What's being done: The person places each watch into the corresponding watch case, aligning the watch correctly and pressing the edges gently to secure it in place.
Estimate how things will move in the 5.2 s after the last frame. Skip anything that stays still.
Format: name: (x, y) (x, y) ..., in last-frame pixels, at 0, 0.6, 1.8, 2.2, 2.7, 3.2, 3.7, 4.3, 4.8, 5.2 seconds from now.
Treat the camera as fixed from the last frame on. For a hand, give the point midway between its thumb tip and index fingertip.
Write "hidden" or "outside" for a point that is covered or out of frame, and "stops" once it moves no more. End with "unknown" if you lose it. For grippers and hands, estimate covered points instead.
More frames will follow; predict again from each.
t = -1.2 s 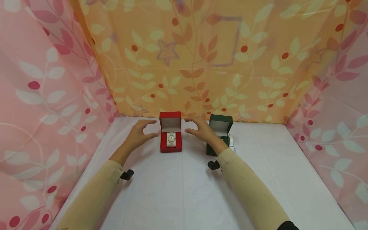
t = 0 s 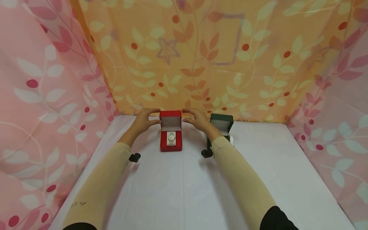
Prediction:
left hand: (159, 116) (160, 115) (159, 120) (160, 123) (159, 126) (159, 128) (159, 131) stops
right hand: (182, 115) (178, 114) (179, 120) (179, 122) (179, 125) (179, 127) (179, 130) stops

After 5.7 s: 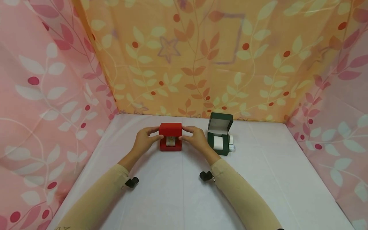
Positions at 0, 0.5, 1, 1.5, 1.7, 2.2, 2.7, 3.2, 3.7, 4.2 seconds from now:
left hand: (160, 132) (161, 134) (161, 136) (161, 140) stops
right hand: (179, 132) (179, 134) (179, 136) (180, 138) (180, 139) stops

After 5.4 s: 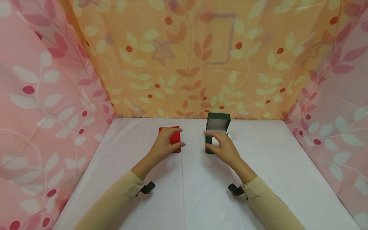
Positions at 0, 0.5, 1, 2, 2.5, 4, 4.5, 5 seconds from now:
white square-faced watch: (230, 136) (230, 136) (230, 136) (230, 136) (230, 136) (229, 145) stops
left hand: (182, 138) (196, 139) (202, 140) (213, 139) (215, 141) stops
right hand: (205, 140) (218, 140) (227, 139) (237, 139) (235, 141) (232, 145) stops

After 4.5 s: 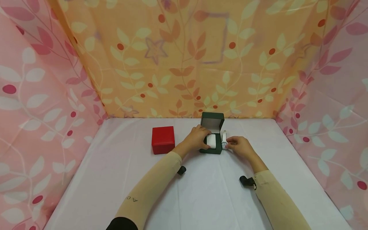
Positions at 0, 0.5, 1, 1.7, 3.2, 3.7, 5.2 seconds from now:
white square-faced watch: (224, 144) (225, 144) (225, 142) (225, 140) (205, 144) (200, 145) (197, 139)
white watch cushion: (211, 141) (211, 140) (212, 140) (212, 140) (197, 144) (194, 144) (191, 140)
left hand: (211, 141) (211, 141) (210, 140) (211, 140) (196, 145) (192, 145) (189, 141)
right hand: (226, 144) (226, 143) (226, 142) (226, 140) (206, 142) (200, 142) (198, 147)

